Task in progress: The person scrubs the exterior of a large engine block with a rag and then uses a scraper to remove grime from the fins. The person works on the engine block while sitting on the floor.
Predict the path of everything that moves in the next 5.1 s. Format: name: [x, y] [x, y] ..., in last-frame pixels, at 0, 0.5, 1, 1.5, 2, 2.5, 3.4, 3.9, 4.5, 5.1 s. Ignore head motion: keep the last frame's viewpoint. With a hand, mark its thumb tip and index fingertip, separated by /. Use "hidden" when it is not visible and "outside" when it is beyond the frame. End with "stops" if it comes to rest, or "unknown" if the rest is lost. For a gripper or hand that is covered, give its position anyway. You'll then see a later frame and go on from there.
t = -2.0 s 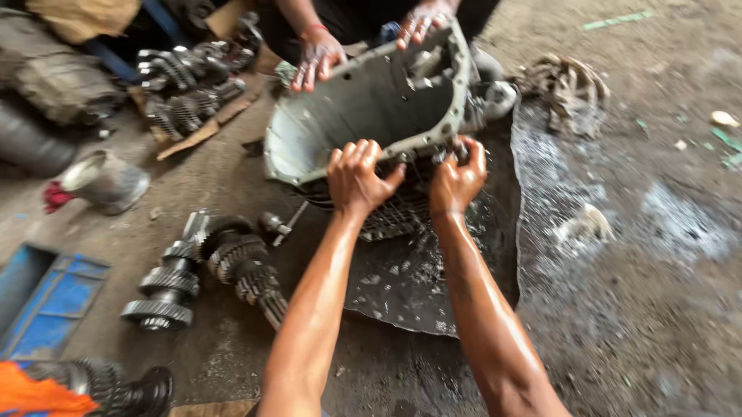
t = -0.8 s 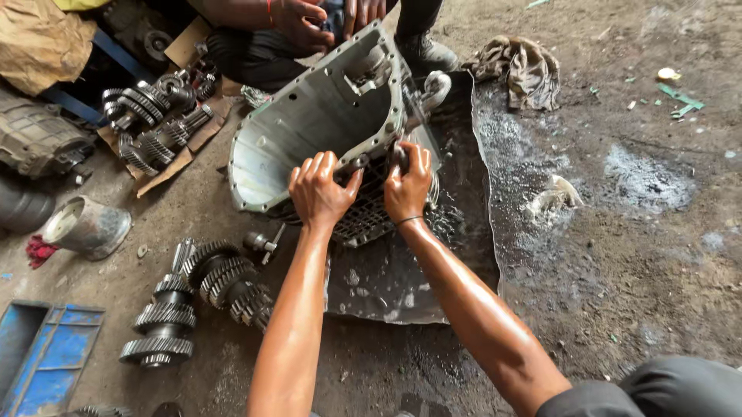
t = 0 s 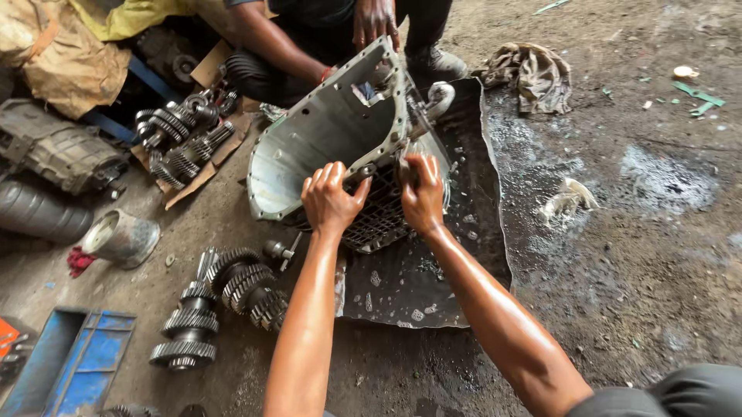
gray finned metal engine block: [348, 145] [361, 142] [363, 136] [364, 137] [365, 136] [367, 139] [380, 142] [383, 135] [371, 135] [374, 132]
small dark wet rag: [407, 169] [445, 254] [424, 279] [434, 143] [431, 156] [429, 173] [456, 193] [450, 163] [442, 177] [444, 162]
left hand: [371, 172]/[345, 173] [379, 175]/[351, 176] [381, 170]/[354, 173] [381, 173]/[357, 175] [382, 173]/[357, 175] [380, 173]/[355, 174] [383, 169]/[356, 179] [387, 172]/[357, 182] [382, 171]/[355, 181] [380, 171]/[353, 179]
right hand: [416, 180]/[414, 166] [429, 265]/[426, 232] [427, 272]/[425, 260] [437, 162]/[445, 155] [426, 157]/[428, 149] [432, 185]/[431, 173] [458, 197]/[451, 201] [438, 181]/[439, 172] [443, 182]/[443, 175] [443, 171]/[441, 163]

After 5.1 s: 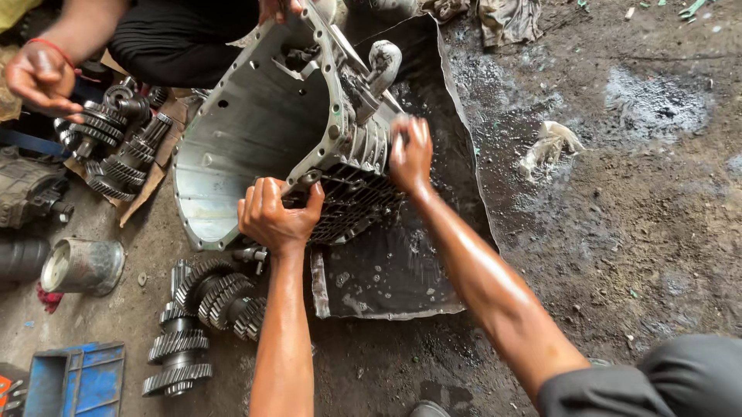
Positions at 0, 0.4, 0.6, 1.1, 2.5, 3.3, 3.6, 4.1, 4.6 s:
gray finned metal engine block: [296, 130] [298, 133] [302, 131] [302, 132] [332, 126] [337, 119] [337, 123] [336, 116] [332, 123]
small dark wet rag: [400, 137] [401, 138] [405, 164] [397, 176] [415, 151] [431, 149] [425, 154] [433, 154] [421, 165]
left hand: [315, 177]/[286, 194] [316, 177]/[286, 195] [316, 173]/[285, 189] [312, 173]/[281, 189] [323, 184]/[282, 206] [324, 173]/[280, 195] [323, 176]/[280, 197] [330, 175]/[288, 197] [332, 175]/[289, 197]
right hand: [401, 147]/[396, 138] [400, 148]/[397, 141] [403, 152]/[399, 145] [405, 165]/[401, 154] [414, 171]/[412, 152] [425, 169]/[421, 155] stops

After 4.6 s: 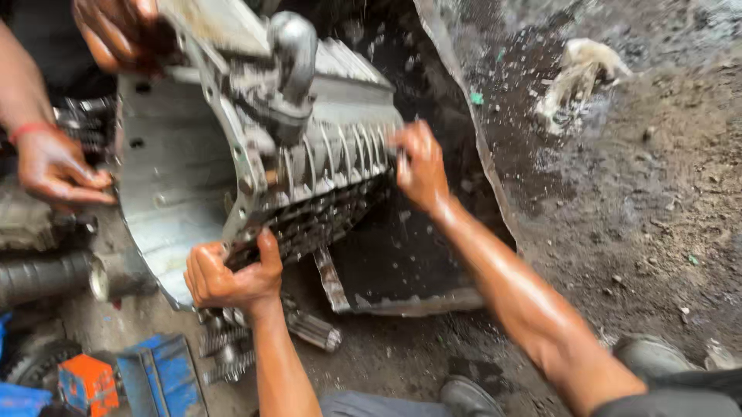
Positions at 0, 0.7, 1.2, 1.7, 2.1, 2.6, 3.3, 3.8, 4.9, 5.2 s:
gray finned metal engine block: [253, 148] [247, 156] [246, 149] [247, 147] [245, 151] [245, 155] [236, 156] [227, 181] [242, 172] [251, 162]
small dark wet rag: [397, 146] [386, 108] [398, 121] [406, 133] [410, 128] [409, 131] [410, 154] [423, 162] [409, 175] [399, 145]
left hand: [266, 225]/[228, 257] [263, 227]/[230, 258] [265, 226]/[229, 259] [266, 223]/[232, 256] [261, 227]/[228, 260] [260, 223]/[228, 256] [259, 221]/[228, 251] [254, 229]/[222, 254] [258, 223]/[219, 241] [258, 216]/[220, 238]
right hand: [400, 146]/[392, 135] [394, 124]/[392, 116] [403, 133]/[401, 125] [408, 127]/[417, 111] [413, 140]/[406, 130] [412, 130]/[410, 123] [413, 134]/[409, 127] [417, 169]/[414, 163] [406, 177]/[420, 163] [399, 149]/[398, 140]

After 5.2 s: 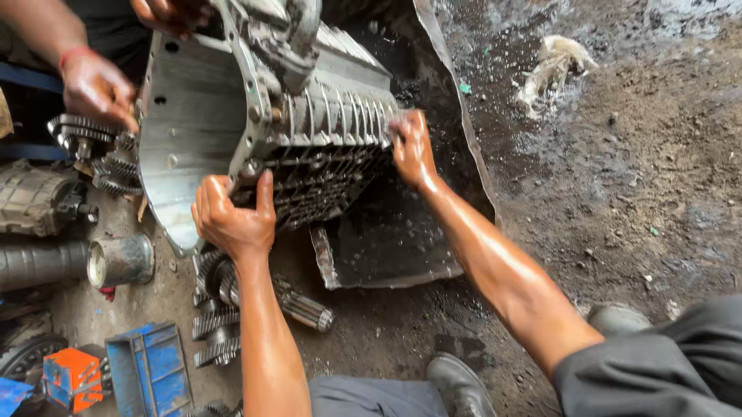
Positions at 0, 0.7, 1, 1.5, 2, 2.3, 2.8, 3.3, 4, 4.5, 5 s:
gray finned metal engine block: [267, 118] [258, 123] [260, 118] [257, 122] [256, 120] [246, 118] [217, 140] [236, 116] [243, 120] [203, 187] [192, 178]
small dark wet rag: [395, 127] [377, 111] [381, 116] [384, 119] [353, 108] [351, 119] [369, 192] [404, 181] [416, 187] [340, 132] [377, 168]
left hand: [269, 168]/[232, 188] [270, 173]/[232, 194] [270, 170]/[235, 192] [273, 170]/[236, 188] [275, 170]/[241, 188] [271, 165]/[239, 183] [256, 169]/[225, 185] [263, 166]/[235, 183] [268, 175]/[244, 198] [261, 192]/[229, 207] [252, 184]/[220, 202]
right hand: [395, 131]/[395, 122] [391, 133]/[383, 109] [388, 134]/[380, 108] [384, 128]/[383, 111] [351, 129]/[345, 111] [353, 139]/[336, 115] [371, 188]/[367, 171] [400, 208]/[396, 179] [410, 198]/[398, 183] [351, 136]/[347, 132] [388, 169]/[385, 153]

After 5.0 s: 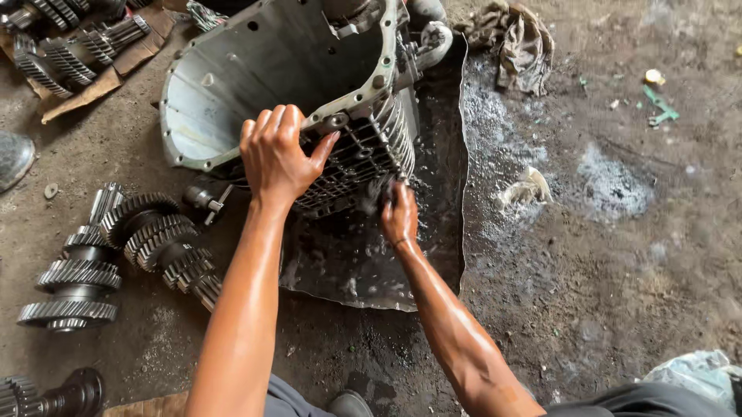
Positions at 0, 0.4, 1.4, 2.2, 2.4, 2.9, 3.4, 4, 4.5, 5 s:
gray finned metal engine block: [296, 98] [286, 111] [291, 126] [332, 112] [343, 108] [365, 101] [362, 99] [364, 134] [344, 154] [347, 115]
small dark wet rag: [378, 195] [358, 252] [415, 114] [404, 201] [410, 207] [421, 221] [410, 114] [411, 103] [412, 118] [448, 164]
left hand: [337, 135]/[300, 131] [331, 143]/[295, 133] [331, 141]/[301, 114] unknown
right hand: [387, 200]/[391, 187] [360, 264]/[348, 245] [417, 137]/[426, 121] [402, 189]/[409, 180] [399, 204]/[404, 193] [425, 224]/[421, 212] [407, 134]/[399, 117] [391, 108]/[382, 84] [415, 142]/[407, 126] [445, 167]/[453, 155]

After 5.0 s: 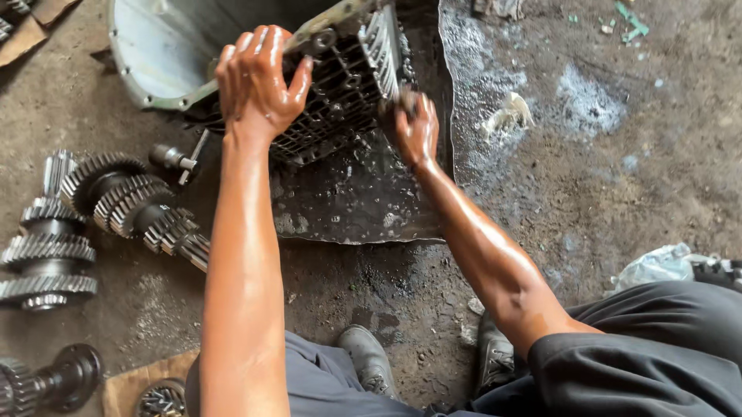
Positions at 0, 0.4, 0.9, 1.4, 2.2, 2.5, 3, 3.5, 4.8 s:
gray finned metal engine block: [272, 60] [271, 28] [296, 5] outside outside outside outside outside outside
small dark wet rag: [400, 108] [384, 76] [382, 54] [390, 8] [377, 7] [374, 7] [345, 22] [358, 6] outside
left hand: [306, 58]/[284, 47] [309, 56]/[279, 37] [312, 49]/[279, 29] [312, 53]/[280, 34] [312, 47]/[276, 30] [309, 44]/[272, 26] [304, 40]/[271, 20] [304, 45]/[271, 30] [303, 42]/[270, 30]
right hand: [397, 111]/[405, 97] [394, 75]/[394, 63] [380, 57]/[384, 41] [389, 31]/[400, 1] [380, 26]/outside [370, 30]/[377, 7] [362, 30]/outside [368, 29]/outside [366, 16]/outside

